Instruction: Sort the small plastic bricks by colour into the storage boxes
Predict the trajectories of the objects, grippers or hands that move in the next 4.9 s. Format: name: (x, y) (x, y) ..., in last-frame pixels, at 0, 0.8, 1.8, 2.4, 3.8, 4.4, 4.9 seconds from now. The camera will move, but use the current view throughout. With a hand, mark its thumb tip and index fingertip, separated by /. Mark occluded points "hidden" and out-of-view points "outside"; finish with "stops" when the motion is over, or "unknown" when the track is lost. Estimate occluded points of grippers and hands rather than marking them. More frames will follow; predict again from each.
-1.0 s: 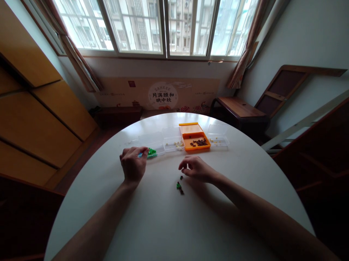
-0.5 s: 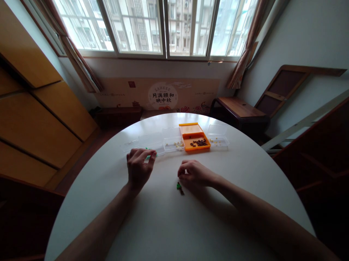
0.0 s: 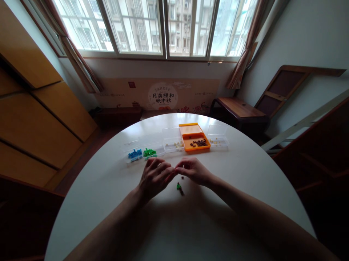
small green brick: hidden hidden hidden (179, 189) (179, 185) (176, 171) (175, 168)
small green brick: (178, 184) (178, 184) (178, 180) (176, 168) hidden hidden hidden
small green brick: (175, 169) (149, 149) hidden hidden hidden hidden hidden
left hand: (176, 172)/(175, 172) (149, 150)/(150, 147) (166, 162)/(168, 162) (173, 169)/(175, 169) (165, 161)/(166, 161) (171, 168)/(172, 165) (173, 170)/(175, 171)
right hand: (175, 170)/(176, 173) (181, 171)/(178, 170) (180, 180)/(177, 182) (177, 168)/(176, 170) (180, 184)/(179, 185) (175, 172)/(176, 174) (174, 169)/(176, 171)

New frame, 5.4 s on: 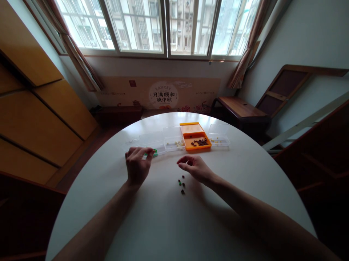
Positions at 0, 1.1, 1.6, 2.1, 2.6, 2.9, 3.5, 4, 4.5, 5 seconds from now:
small brown brick: (179, 181) (179, 181) (179, 181) (179, 181) (179, 181) (179, 181) (179, 181) (179, 181) (176, 174) (176, 166)
small green brick: (180, 184) (179, 182) (175, 168) (173, 166) (150, 149) hidden hidden hidden hidden hidden
left hand: (154, 150)/(153, 152) (155, 150)/(155, 152) (171, 166)/(172, 165) (173, 169)/(175, 169) (151, 147)/(149, 150) (159, 153)/(157, 154) (175, 177)/(178, 180) (175, 172)/(174, 177) (175, 174)/(175, 179) (175, 167)/(175, 170)
right hand: (178, 165)/(176, 165) (183, 184)/(180, 185) (176, 170)/(177, 172) (173, 168)/(178, 171) (177, 166)/(180, 170) (180, 163)/(180, 164) (181, 164)/(180, 162) (180, 167)/(179, 168) (180, 166)/(179, 168) (178, 168)/(176, 170)

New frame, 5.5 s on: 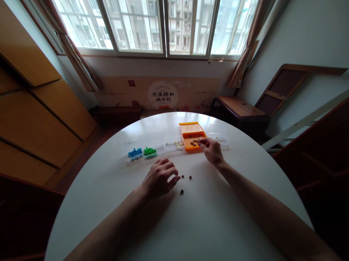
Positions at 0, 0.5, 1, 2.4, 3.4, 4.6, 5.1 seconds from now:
small brown brick: (182, 191) (182, 191) (181, 189) (180, 163) (200, 143) hidden hidden
small brown brick: (183, 177) (183, 177) (183, 177) (183, 177) (183, 176) (179, 164) (201, 141)
left hand: (179, 177)/(176, 178) (175, 186)/(179, 183) (181, 187)/(180, 191) (178, 165)/(176, 168) (181, 177)/(185, 176) (177, 164)/(177, 168) (178, 169)/(178, 170)
right hand: (198, 143)/(197, 143) (204, 141)/(201, 140) (198, 145)/(195, 144) (182, 164)/(179, 164) (203, 143)/(200, 140) (182, 165)/(181, 166) (203, 140)/(201, 141)

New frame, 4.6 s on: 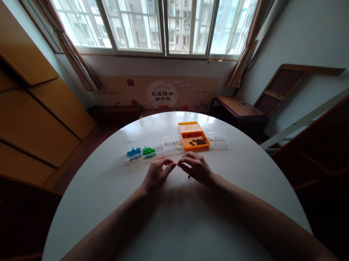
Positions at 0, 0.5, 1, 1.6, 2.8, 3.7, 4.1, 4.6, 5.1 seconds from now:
clear box with a few pale bricks: (218, 142) (218, 142) (218, 142) (218, 142) (218, 142) (214, 140) (214, 138) (214, 138) (210, 136)
small brown brick: (177, 164) (199, 141) hidden hidden hidden hidden hidden hidden hidden
small brown brick: (189, 177) (189, 177) (189, 177) (183, 176) (189, 148) hidden hidden hidden hidden
left hand: (175, 164)/(175, 167) (176, 168)/(176, 169) (185, 181)/(191, 179) (181, 177)/(183, 180) (175, 165)/(176, 165) (170, 160)/(171, 160) (169, 159)/(171, 157) (170, 160)/(172, 160) (168, 161)/(169, 161)
right hand: (180, 164)/(179, 166) (201, 140)/(199, 141) (200, 142)/(197, 143) (196, 147)/(193, 147) (190, 149)/(189, 150) (210, 139)/(214, 119) (212, 140)/(213, 121) (216, 142)/(212, 133) (209, 136)/(209, 136)

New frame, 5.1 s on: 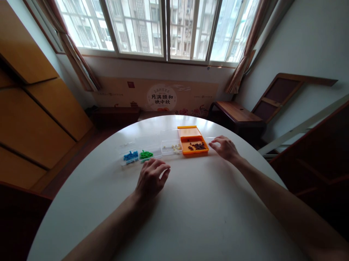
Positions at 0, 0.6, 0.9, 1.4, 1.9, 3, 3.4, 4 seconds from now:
orange plastic box: (194, 146) (199, 146) (200, 145) (202, 151) (200, 150) (200, 151) (201, 152) (211, 140)
small clear box of blue bricks: (130, 157) (130, 157) (138, 156) (136, 160) (133, 158) (133, 157) (133, 156) (161, 146)
clear box of green bricks: (148, 154) (148, 154) (148, 154) (148, 154) (148, 154) (149, 156) (153, 154) (158, 153)
clear box with a few pale bricks: (213, 145) (229, 148) (229, 148) (229, 148) (229, 148) (229, 148) (229, 148) hidden
left hand: (168, 169)/(170, 169) (152, 155)/(147, 144) (148, 155)/(135, 139) (138, 168)/(136, 158) (137, 162)/(133, 158) (151, 169)/(152, 156) (133, 160)/(132, 150) (164, 159)/(162, 141)
right hand: (210, 143)/(211, 142) (204, 133)/(206, 121) (208, 129)/(209, 116) (205, 160)/(202, 155) (205, 158)/(201, 157) (181, 166)/(176, 155) (195, 160)/(194, 138) (213, 152)/(209, 131)

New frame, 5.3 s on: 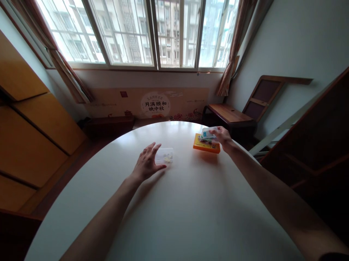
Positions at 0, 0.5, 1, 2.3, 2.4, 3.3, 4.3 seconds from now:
clear box of cream bricks: (165, 156) (168, 154) (189, 154) (215, 130) stops
left hand: (164, 165)/(161, 145) (170, 160)/(166, 148) (192, 166)/(184, 148) (98, 172)/(104, 152) (140, 217)/(128, 163) (181, 254)/(184, 195) (161, 208)/(164, 209)
right hand: (209, 130)/(212, 129) (210, 131)/(212, 127) (197, 162)/(192, 148) (250, 156)/(242, 133) (236, 197)/(222, 149) (226, 257)/(195, 199) (209, 133)/(219, 124)

